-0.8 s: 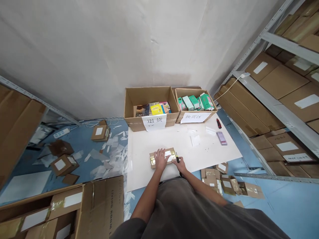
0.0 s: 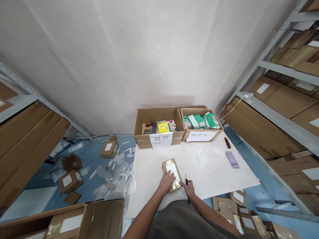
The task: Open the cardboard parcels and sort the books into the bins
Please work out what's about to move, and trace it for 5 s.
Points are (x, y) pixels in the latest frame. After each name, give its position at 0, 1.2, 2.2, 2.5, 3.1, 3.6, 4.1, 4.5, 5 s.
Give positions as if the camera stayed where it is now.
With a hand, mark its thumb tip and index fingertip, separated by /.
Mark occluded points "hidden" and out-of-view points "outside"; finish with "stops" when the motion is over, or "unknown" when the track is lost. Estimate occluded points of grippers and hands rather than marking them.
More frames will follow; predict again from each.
small taped cardboard parcel: (172, 175) (160, 176) (160, 176) (161, 177) (161, 178) (161, 177) (163, 177) (159, 175) (158, 175)
black and yellow utility knife: (187, 184) (179, 177) (180, 184) (179, 185) (195, 174) (197, 175) (198, 168) stops
left hand: (171, 186)/(176, 178) (167, 188)/(167, 173) (167, 179)/(164, 166) (167, 175)/(164, 167) (166, 173)/(163, 169) (166, 173)/(163, 167) (168, 172)/(163, 167) (162, 167)/(159, 168) (153, 176)/(154, 169)
right hand: (180, 182)/(185, 182) (177, 180)/(180, 179) (179, 181)/(179, 187) (177, 185)/(176, 181) (192, 174)/(194, 175) (199, 168)/(197, 173) (183, 175)/(184, 171) (169, 167)/(172, 164) (162, 173)/(166, 160)

